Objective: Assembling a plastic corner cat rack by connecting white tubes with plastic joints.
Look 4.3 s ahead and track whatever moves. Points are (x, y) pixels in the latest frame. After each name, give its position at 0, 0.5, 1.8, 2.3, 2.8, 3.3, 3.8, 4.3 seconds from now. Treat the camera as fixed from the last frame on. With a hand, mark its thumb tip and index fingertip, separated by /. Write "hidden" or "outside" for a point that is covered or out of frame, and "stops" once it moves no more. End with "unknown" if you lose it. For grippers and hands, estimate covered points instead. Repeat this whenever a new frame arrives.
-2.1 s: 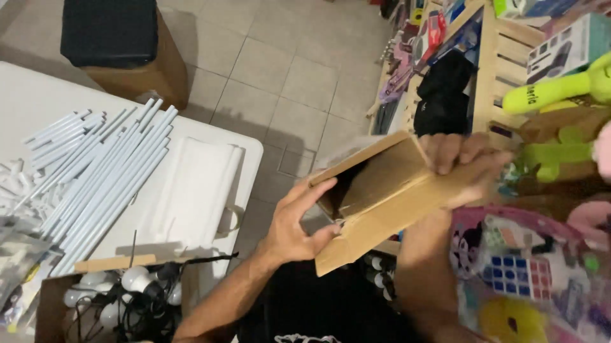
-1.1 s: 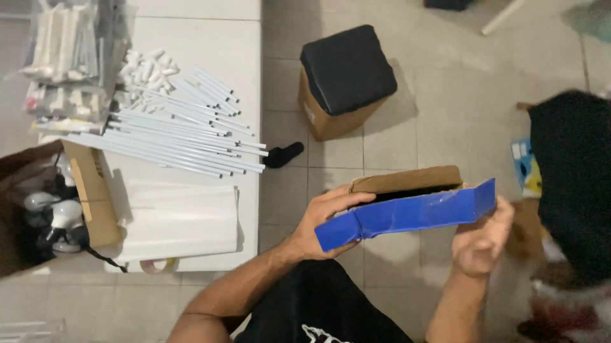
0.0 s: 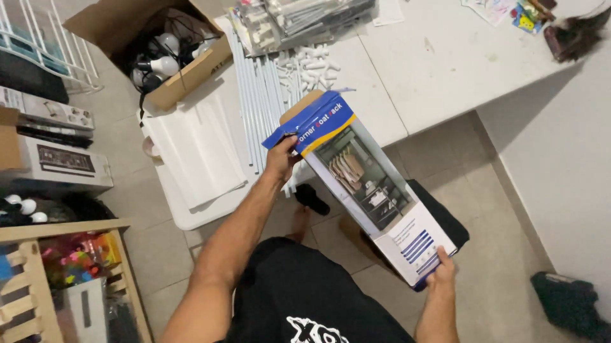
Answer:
blue and white coat rack box: (368, 186) (397, 116) outside outside (460, 29) (455, 96) (418, 79) (446, 36)
left hand: (296, 141)/(295, 136) (298, 102)/(295, 97) (327, 86)/(323, 83) (329, 81)/(324, 78) (350, 79)/(349, 78) (362, 59)/(365, 62) (396, 92)/(394, 95) (393, 107)/(389, 110)
right hand: (438, 249)/(432, 242) (500, 109)/(503, 104) unknown

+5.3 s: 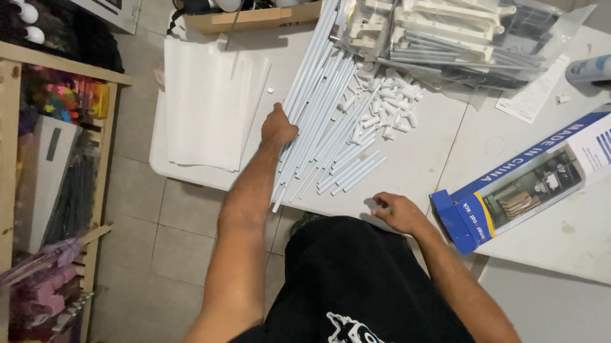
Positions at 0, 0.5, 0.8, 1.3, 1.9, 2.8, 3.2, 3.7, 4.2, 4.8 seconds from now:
bundle of long white tubes: (304, 91) (300, 99) (302, 95) (299, 95) (299, 123) (444, 143) (462, 160) (459, 159) (471, 155) (437, 139)
pair of medium white tubes: hidden hidden hidden hidden hidden hidden hidden (459, 210) (453, 223) (451, 212)
left hand: (292, 129)/(281, 110) (289, 140)/(273, 124) (286, 138)/(278, 125) (285, 140)/(278, 124) (286, 197)/(281, 176) (454, 209)/(455, 207) (437, 230)/(434, 220) (428, 225)/(426, 213) (427, 224)/(425, 206) (425, 212)/(418, 198)
right hand: (374, 211)/(375, 199) (377, 221)/(379, 209) (370, 218)/(373, 206) (373, 225)/(376, 213) (389, 229)/(395, 212) (425, 209)/(434, 202) (426, 248)/(464, 224) (411, 221)/(427, 207) (422, 230)/(436, 202) (429, 215)/(433, 214)

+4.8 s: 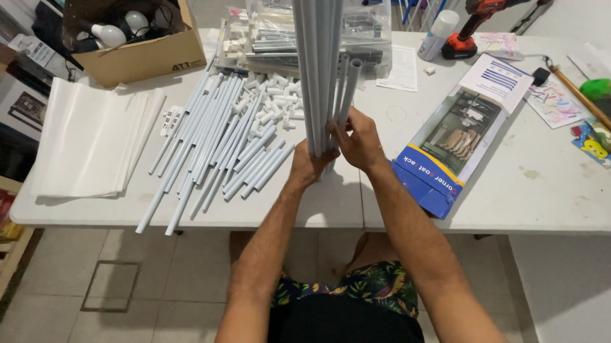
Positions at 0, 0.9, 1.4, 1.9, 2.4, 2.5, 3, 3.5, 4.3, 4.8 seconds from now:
bundle of long white tubes: (317, 71) (281, 89) (317, 98) (340, 94) (349, 109) (347, 107) (344, 107) (342, 110) (341, 106) (342, 102)
pair of medium white tubes: (346, 100) (309, 131) stops
long white tube: (175, 164) (175, 164) (175, 164) (175, 164) (175, 164) (175, 164) (184, 152) (169, 146) (160, 137) (322, 102)
left hand: (343, 152)/(333, 146) (318, 162)/(314, 161) (336, 182)/(336, 175) (335, 169)/(332, 162) (231, 156)/(220, 147) (211, 158)/(199, 150) (210, 152)/(205, 148) (153, 178)/(152, 171) (154, 197)/(158, 194) (299, 170)/(301, 159)
right hand: (329, 121)/(335, 123) (321, 118)/(325, 100) (301, 130)/(306, 122) (297, 146)/(304, 139) (310, 141)/(317, 128) (309, 142)/(315, 129) (308, 144)/(313, 132) (307, 143)/(313, 131) (304, 139)/(311, 129) (313, 126)/(322, 107)

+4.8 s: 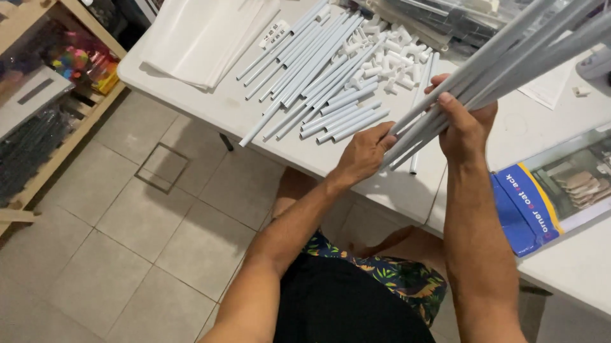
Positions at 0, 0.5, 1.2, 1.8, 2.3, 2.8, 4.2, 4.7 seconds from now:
bundle of long white tubes: (487, 81) (490, 89) (487, 84) (494, 86) (491, 93) (497, 104) (485, 103) (491, 97)
long white tube: (294, 83) (299, 81) (340, 65) (477, 75) (468, 84) hidden hidden hidden
few thin white tubes: hidden hidden hidden (320, 96) (320, 96) (319, 93) (316, 51) (332, 79)
left hand: (395, 137)/(399, 127) (282, 117)/(278, 109) (296, 131)/(298, 127) (406, 139)/(417, 126) (398, 154)/(413, 140) (327, 101)/(319, 90) (300, 74)/(304, 76) (333, 97)/(319, 75)
right hand: (437, 95)/(457, 78) (446, 100)/(454, 87) (440, 97)/(458, 83) (439, 109)/(454, 94) (412, 128)/(423, 120) (422, 130)/(429, 125) (422, 133)/(428, 121) (418, 128)/(425, 125)

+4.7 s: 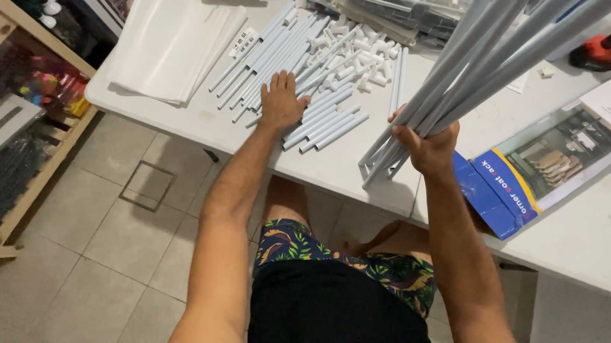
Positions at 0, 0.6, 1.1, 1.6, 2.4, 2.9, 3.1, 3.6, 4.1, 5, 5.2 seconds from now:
blue and white coat rack box: (559, 157) (559, 157) (559, 157) (559, 157) (559, 157) (559, 157) (559, 157) (559, 157) (559, 157) (567, 163) (595, 177)
bundle of long white tubes: (453, 86) (456, 93) (457, 82) (459, 81) (453, 85) (440, 76) (440, 66) (403, 71) (395, 82) outside outside
long white tube: (267, 33) (267, 33) (254, 42) (248, 35) (433, 80) hidden hidden hidden hidden hidden hidden
few thin white tubes: (304, 81) (301, 94) stops
left hand: (307, 98)/(291, 78) (277, 94)/(265, 78) (229, 80)/(228, 73) (229, 97)/(235, 91) (365, 145)/(378, 140) (424, 132)/(430, 90) (445, 122)/(445, 96) (436, 125)/(421, 98) (442, 107)/(438, 94) (508, 193)/(503, 187) (569, 209)/(547, 204)
right hand: (388, 122)/(394, 120) (387, 121)/(396, 117) (386, 121)/(394, 116) (388, 118)/(397, 111) (391, 125)/(403, 116) (387, 123)/(394, 114) (376, 124)/(388, 116) (352, 139)/(377, 109) (371, 159)/(384, 145) outside outside

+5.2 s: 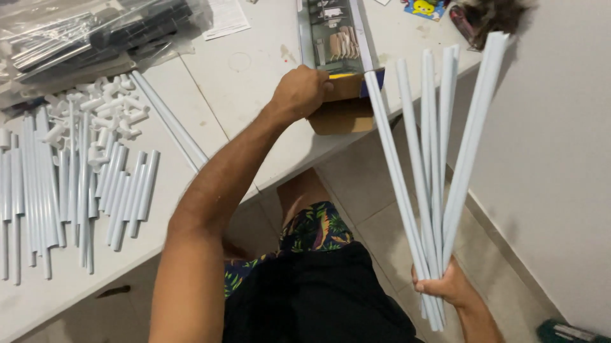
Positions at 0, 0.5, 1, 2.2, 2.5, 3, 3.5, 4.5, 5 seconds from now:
blue and white coat rack box: (334, 43) (364, 37) (359, 42) (353, 55) (350, 61) (341, 65) (340, 64) (335, 49) (337, 49)
bundle of long white tubes: (437, 181) (397, 205) (390, 203) (367, 139) (357, 137) (343, 140) stops
left hand: (327, 85)/(315, 94) (377, 76)/(367, 86) (365, 86)/(355, 97) (354, 117)/(348, 119) (348, 116)/(342, 117) (337, 118)/(328, 119) (335, 118)/(329, 117) (335, 119)/(327, 119) (330, 120)/(327, 119)
right hand: (412, 286)/(414, 271) (391, 282)/(394, 268) (398, 286)/(391, 265) (377, 191)/(373, 184) (375, 176)/(393, 160) (353, 161)/(361, 145) (343, 162)/(350, 144) (318, 175)/(327, 171) (309, 155)/(320, 154)

